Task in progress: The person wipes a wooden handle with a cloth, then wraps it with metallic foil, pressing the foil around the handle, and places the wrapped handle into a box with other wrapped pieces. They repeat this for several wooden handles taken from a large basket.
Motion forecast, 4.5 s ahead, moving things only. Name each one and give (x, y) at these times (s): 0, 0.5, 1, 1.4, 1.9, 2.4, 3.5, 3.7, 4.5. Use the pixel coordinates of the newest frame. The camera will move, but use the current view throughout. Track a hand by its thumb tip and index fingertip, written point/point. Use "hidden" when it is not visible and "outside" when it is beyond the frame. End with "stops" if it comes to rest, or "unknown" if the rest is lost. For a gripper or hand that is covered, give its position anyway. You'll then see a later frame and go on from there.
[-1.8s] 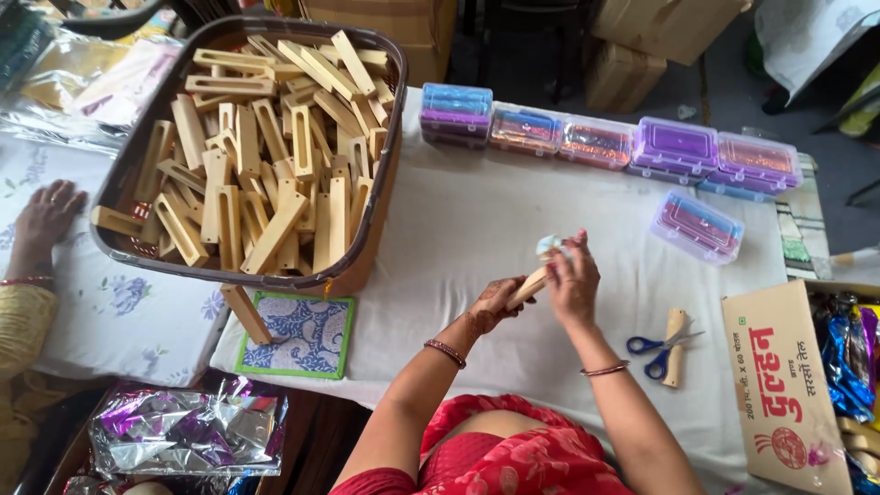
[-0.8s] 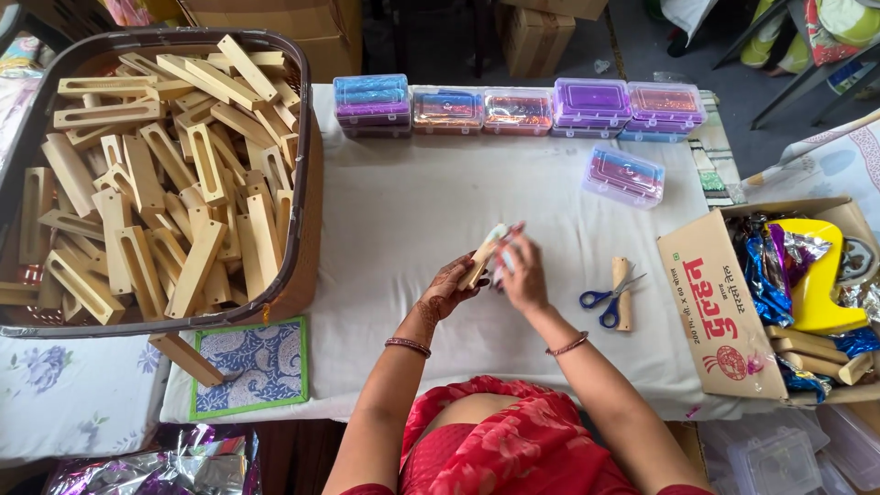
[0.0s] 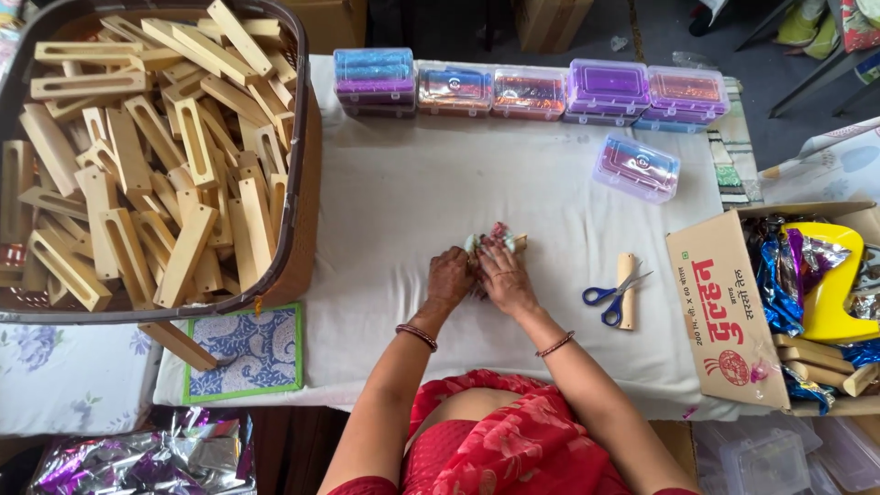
slotted wooden handle: (495, 252) (504, 249) (489, 249) (503, 248) (491, 253) (487, 255) (494, 266) (498, 268) (489, 269)
slotted wooden handle: hidden hidden (491, 257) (491, 258) (492, 258) (487, 260) (495, 271) (499, 272) (490, 274)
floral cloth rag: (492, 245) (470, 243) (523, 242) (463, 239) (527, 232) (511, 241) (521, 251) (556, 281) (517, 253)
right hand: (485, 273)/(481, 248) (476, 257)/(474, 241) (522, 254)/(526, 228) (472, 267)/(454, 244) (538, 245)/(526, 231) (519, 267)/(502, 241) (540, 268)/(528, 243) (589, 289)/(558, 274) (535, 266)/(514, 247)

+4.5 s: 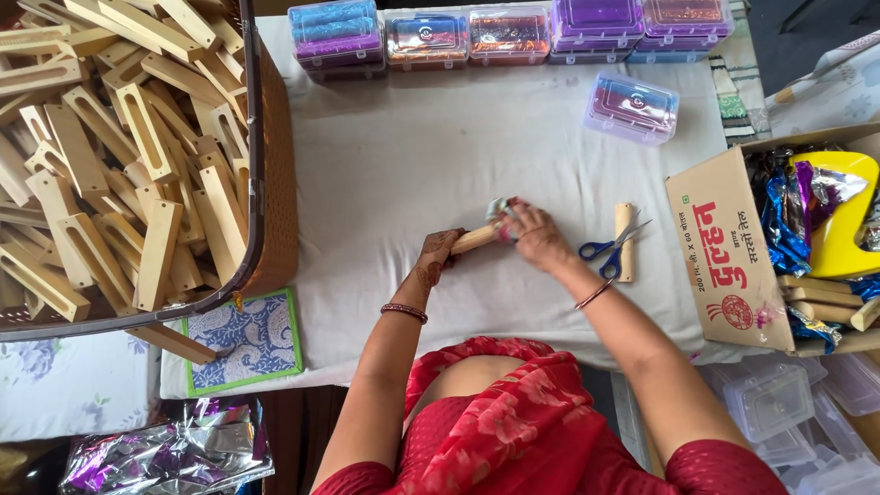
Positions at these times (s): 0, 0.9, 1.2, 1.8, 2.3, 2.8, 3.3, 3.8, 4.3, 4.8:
floral cloth rag: (505, 217) (514, 195) (470, 227) (492, 215) (521, 202) (487, 214) (471, 213) (501, 205) (474, 220) (514, 193)
right hand: (524, 230)/(501, 212) (506, 217)/(508, 187) (465, 268)/(453, 230) (494, 240)/(464, 215) (514, 230)/(507, 196) (496, 240)/(467, 214) (464, 247)/(447, 219) (487, 236)/(486, 209) (461, 258)/(450, 226) (495, 204)/(497, 197)

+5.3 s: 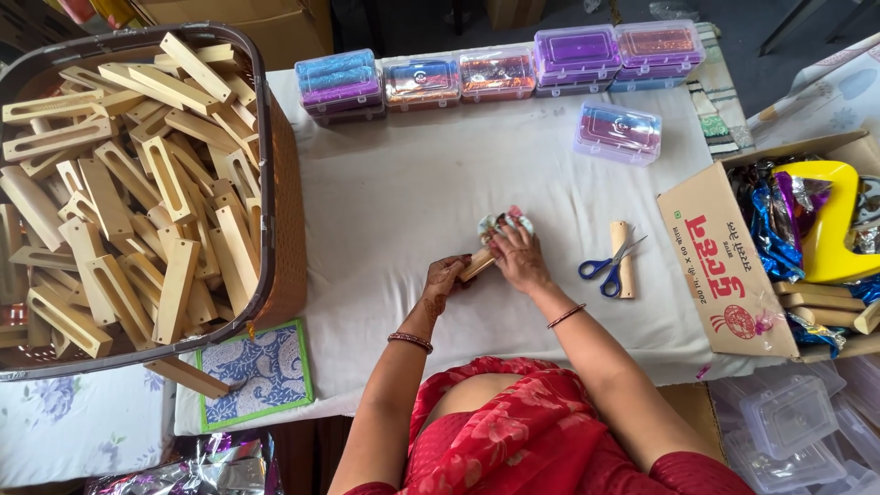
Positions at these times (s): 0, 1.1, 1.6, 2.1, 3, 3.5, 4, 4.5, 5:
slotted wooden handle: (480, 260) (480, 248) (482, 249) (474, 250) (494, 244) (480, 252) (494, 247) (494, 215) (509, 224)
slotted wooden handle: (481, 265) (480, 251) (485, 253) (477, 256) (492, 252) (478, 258) (496, 252) (494, 222) (502, 246)
floral cloth rag: (505, 228) (478, 231) (530, 229) (492, 239) (539, 222) (505, 234) (521, 227) (561, 225) (589, 225)
left hand: (465, 260)/(471, 258) (462, 268)/(454, 247) (460, 268)/(454, 246) (460, 270)/(452, 247) (465, 266)/(456, 247) (467, 269)/(458, 249) (479, 261)/(477, 246) (474, 246)/(469, 230) (555, 248)/(545, 220)
right hand: (492, 250)/(491, 228) (481, 242)/(469, 229) (528, 246)/(518, 224) (501, 263)/(471, 243) (541, 241)/(525, 224) (510, 257)/(489, 237) (524, 241)/(518, 221) (568, 236)/(570, 207) (788, 204)/(802, 190)

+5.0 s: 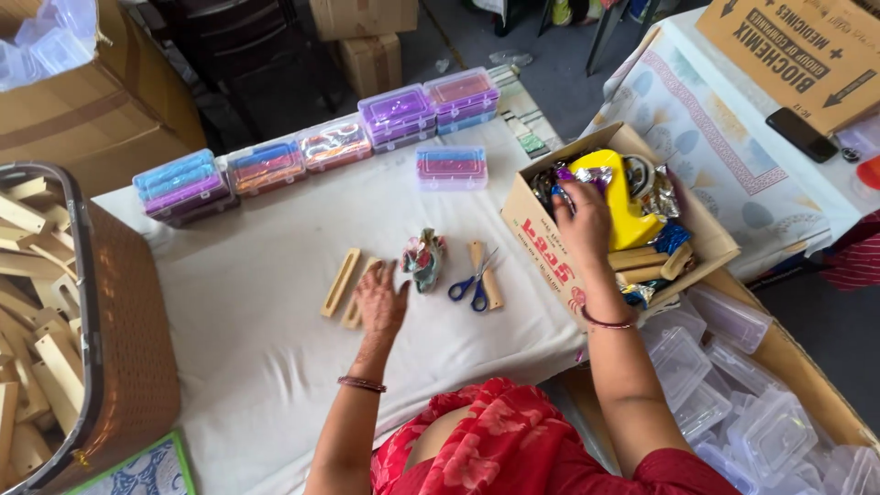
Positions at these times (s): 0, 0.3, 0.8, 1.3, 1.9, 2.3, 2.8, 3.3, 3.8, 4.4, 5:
purple and silver foil sheet: (575, 182) (578, 184) (582, 178) (580, 175) (578, 182) (568, 196) (494, 214) (387, 280) (333, 332) (323, 352) (322, 370)
left hand: (409, 283)/(392, 260) (519, 250)/(512, 227) (578, 197)/(571, 189) (578, 196)/(571, 198) (577, 200)/(568, 199) (553, 196)/(542, 198) (427, 217)/(430, 221) (333, 293)/(330, 289) (291, 334)/(268, 332) (286, 341)/(274, 337) (293, 346)/(279, 338)
right hand: (556, 197)/(562, 182) (582, 208)/(590, 204) (582, 213)/(585, 204) (574, 215)/(592, 183) (569, 228)/(597, 182) (574, 226)/(599, 182) (578, 223)/(602, 181) (449, 246)/(449, 229) (387, 281)/(366, 277) (363, 270)/(333, 262) (373, 300)/(365, 280)

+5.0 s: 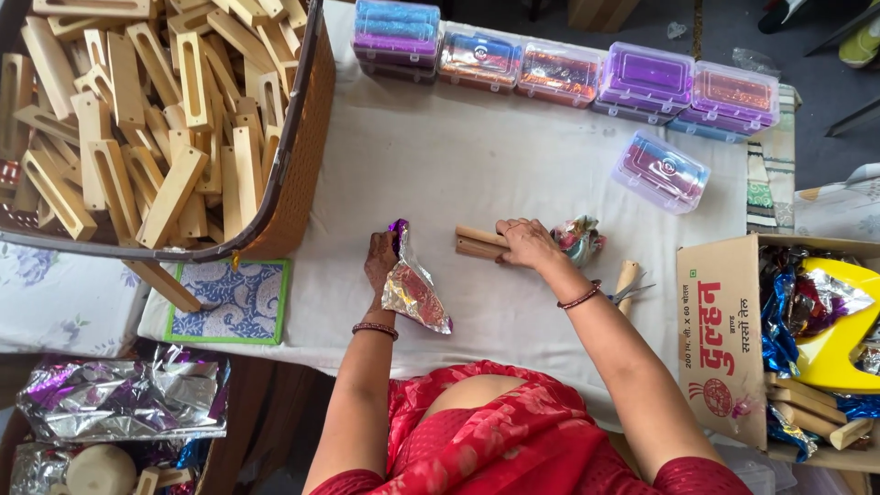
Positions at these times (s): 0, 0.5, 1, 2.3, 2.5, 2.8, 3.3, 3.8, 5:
slotted wooden handle: (487, 238) (499, 228) (492, 234) (488, 248) (477, 262) (482, 256) (487, 268) (482, 270) hidden
slotted wooden handle: (485, 250) (483, 250) (492, 230) (491, 244) (480, 257) (486, 252) (488, 262) (482, 265) hidden
purple and silver foil sheet: (414, 286) (414, 286) (415, 289) (493, 250) (475, 269) (484, 270) (485, 274) (486, 274) (485, 255)
left hand: (402, 249)/(395, 235) (400, 250)/(395, 234) (402, 252)/(395, 235) (436, 206)/(484, 209) (461, 218)/(449, 203) (458, 242)/(446, 246) (458, 271)/(455, 246) (452, 271)/(451, 257) (466, 284)/(459, 257)
right hand: (501, 259)/(504, 236) (492, 268)/(489, 250) (505, 240)/(503, 228) (495, 268)/(504, 245) (492, 271)/(499, 249) (497, 270)/(501, 247) (507, 279)/(508, 248) (503, 278)/(508, 261) (516, 259)/(516, 247)

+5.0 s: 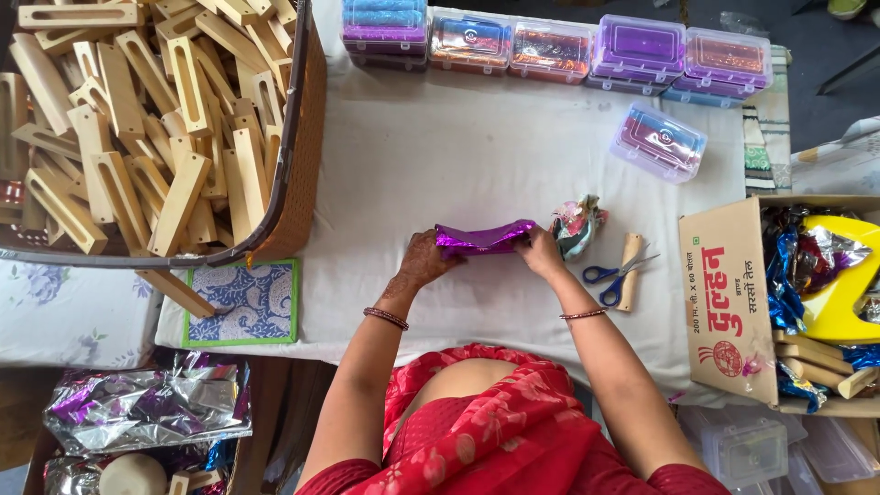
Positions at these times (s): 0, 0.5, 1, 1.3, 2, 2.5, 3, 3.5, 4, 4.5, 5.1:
left hand: (467, 269)/(458, 243) (457, 233)/(451, 229) (460, 240)/(452, 237) (457, 238)/(448, 240) (467, 251)/(463, 243) (473, 265)/(466, 248) (472, 273)/(467, 254) (475, 268)/(468, 252) (465, 253)/(461, 245) (467, 240)/(455, 231) (466, 256)/(456, 242)
right hand: (515, 241)/(514, 229) (518, 228)/(529, 222) (502, 252)/(487, 237) (496, 254)/(484, 236) (499, 259)/(495, 245) (494, 271)/(493, 237) (496, 271)/(499, 251) (500, 266)/(498, 249) (497, 256)/(493, 238) (498, 259)/(499, 238) (500, 259)/(502, 239)

